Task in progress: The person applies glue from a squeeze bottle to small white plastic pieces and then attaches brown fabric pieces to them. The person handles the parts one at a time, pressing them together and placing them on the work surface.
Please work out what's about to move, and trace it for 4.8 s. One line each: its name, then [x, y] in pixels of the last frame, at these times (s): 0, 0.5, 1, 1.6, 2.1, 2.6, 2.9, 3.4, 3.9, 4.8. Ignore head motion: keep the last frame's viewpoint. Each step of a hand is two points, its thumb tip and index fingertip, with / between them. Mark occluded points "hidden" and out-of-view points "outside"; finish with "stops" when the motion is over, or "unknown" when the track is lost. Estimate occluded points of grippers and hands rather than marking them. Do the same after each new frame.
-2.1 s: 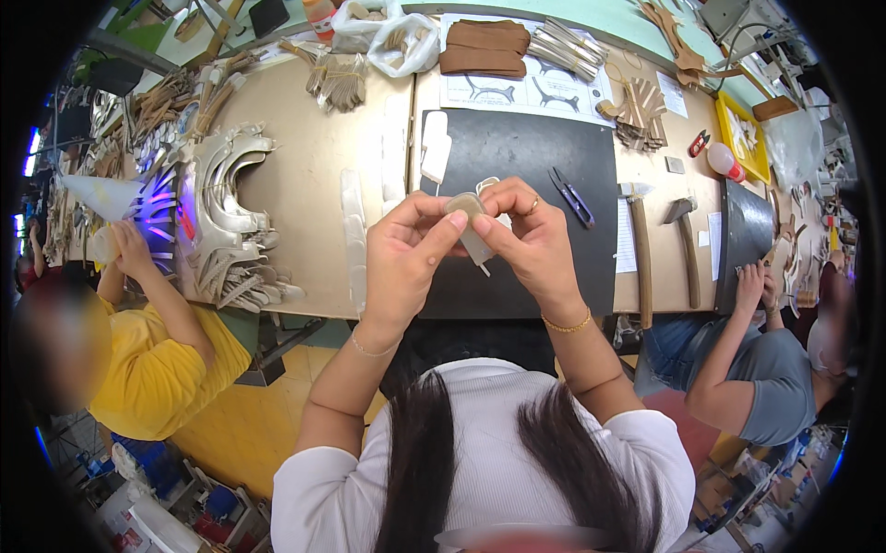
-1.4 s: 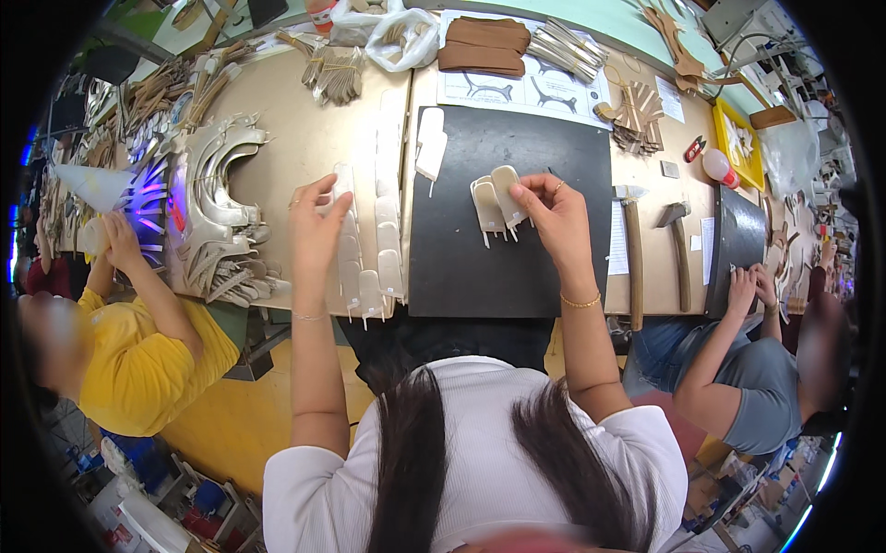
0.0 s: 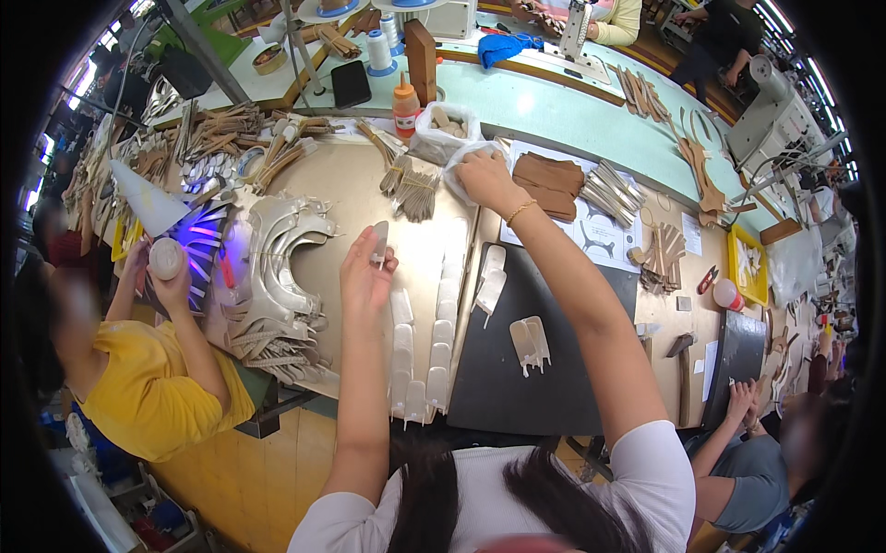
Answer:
white-beige rounded tab piece: [379, 242] [413, 262] [478, 309] [509, 353] [515, 362] [515, 367] [517, 371] [521, 362] [514, 344] [508, 356]
small brown fabric pad: hidden [472, 166] [517, 304] [506, 334] [506, 340] [508, 345] [510, 349] [513, 339] [513, 332] [506, 335]
left hand: [371, 235]/[376, 227] [412, 270]/[411, 247] [473, 315]/[471, 294] [501, 351]/[501, 326] [503, 360]/[501, 333] [503, 355]/[504, 339] [506, 357]/[509, 343] [509, 349]/[511, 338] [501, 347]/[507, 323] [500, 347]/[501, 330]
right hand: [466, 179]/[464, 176] [477, 166]/[476, 159] [523, 304]/[522, 291] [521, 350]/[525, 342] [522, 349]/[527, 343] [521, 355]/[527, 351] [521, 358]/[527, 349] [526, 351]/[534, 344] [521, 351]/[531, 341] [520, 354]/[523, 349]

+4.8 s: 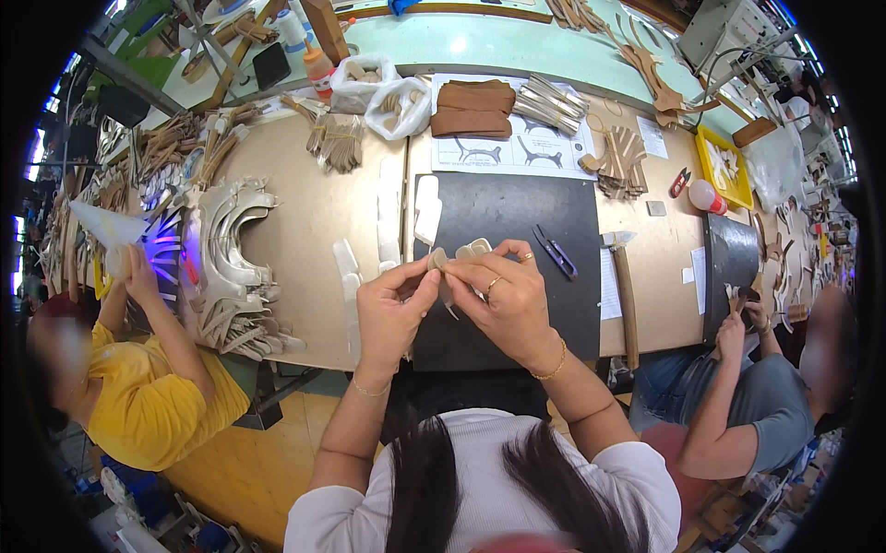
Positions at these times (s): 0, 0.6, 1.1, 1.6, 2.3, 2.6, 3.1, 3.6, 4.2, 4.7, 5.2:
white-beige rounded tab piece: [442, 281] [452, 278] [458, 281] [467, 292] [473, 298] [462, 278] [469, 271] [469, 271] [469, 271] [469, 271] hidden
small brown fabric pad: [438, 259] [522, 250] [510, 242] [457, 269] [464, 271] [546, 242] [543, 244] [519, 250] [516, 239] [511, 244] [492, 268]
white-beige rounded tab piece: [345, 256] [345, 256] [345, 256] [345, 256] [345, 256] [345, 256] [345, 256] [341, 251] [316, 208] [475, 244] [494, 262]
left hand: [435, 273]/[435, 256] [432, 263]/[445, 254] [446, 271]/[449, 253] [455, 283]/[453, 257] [462, 285]/[458, 278] [456, 273]/[454, 271] [398, 258]/[376, 252] [344, 268]/[329, 260] [313, 213]/[305, 203] [457, 250]/[447, 228] [484, 285]/[475, 246]
right hand: [456, 277]/[455, 270] [532, 249]/[528, 249] [519, 255]/[515, 249] [471, 275]/[471, 266] [475, 279]/[477, 277] [557, 247]/[542, 249] [539, 258]/[542, 253] [519, 260]/[539, 239] [525, 252]/[525, 249] [523, 258]/[523, 256] [506, 277]/[505, 275]

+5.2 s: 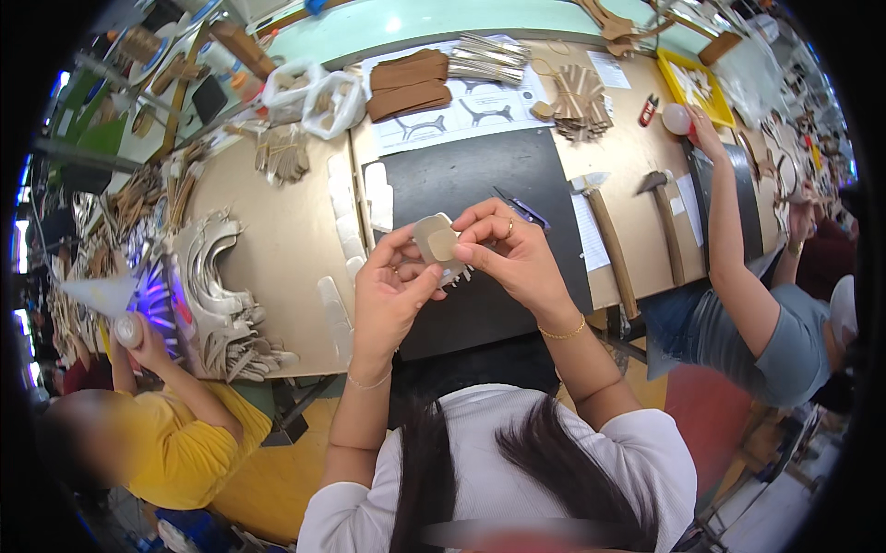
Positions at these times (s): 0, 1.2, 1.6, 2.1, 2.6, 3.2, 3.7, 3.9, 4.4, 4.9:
small brown fabric pad: [443, 245] [423, 240] [419, 239] [424, 248] [430, 251] [433, 250] [433, 249] [439, 250] [441, 207] [427, 247]
white-beige rounded tab piece: [436, 241] [428, 254] [429, 263] [440, 276] [442, 276] [446, 277] [443, 276] [447, 276] [448, 219] [440, 258]
left hand: [440, 264]/[425, 225] [426, 256]/[423, 232] [420, 256]/[419, 236] [427, 262]/[427, 244] [432, 266]/[429, 255] [434, 264]/[432, 257] [432, 262]/[428, 257] [436, 265]/[433, 260] [323, 262]/[312, 248] [335, 294]/[314, 290]
right hand: [460, 251]/[460, 248] [444, 248]/[451, 246] [440, 250]/[446, 242] [436, 248]/[437, 239] [442, 251]/[445, 246] [452, 247]/[444, 242] [445, 252]/[438, 244] [444, 254]/[441, 247] [447, 211]/[449, 200] [448, 211]/[453, 187]

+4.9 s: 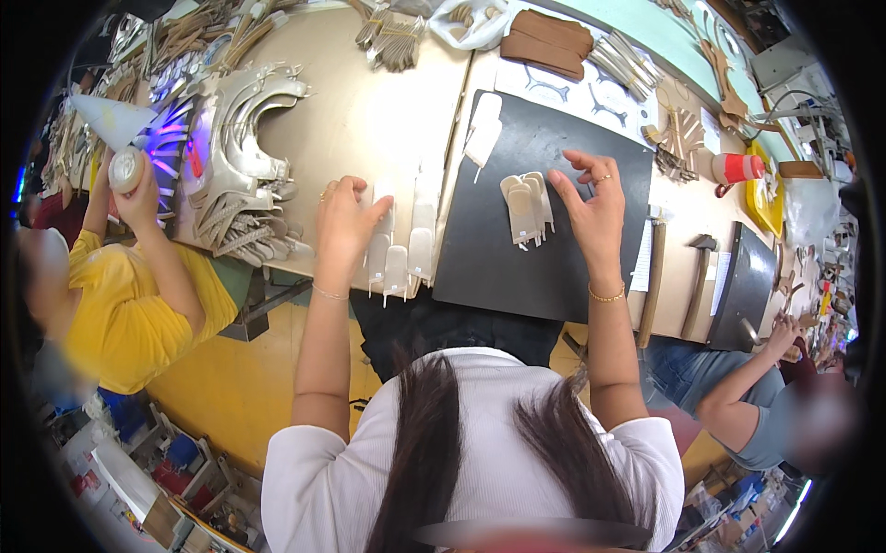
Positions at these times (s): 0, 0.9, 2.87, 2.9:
white-beige rounded tab piece: [368, 198] [359, 148] [507, 228] [507, 229]
left hand: [383, 202]/[358, 189] [360, 141]/[351, 131] [499, 222]/[499, 186] [499, 223]/[499, 187]
right hand: [553, 176]/[567, 157] [460, 27]/[460, 23] [514, 217]/[523, 214] [514, 218]/[522, 214]

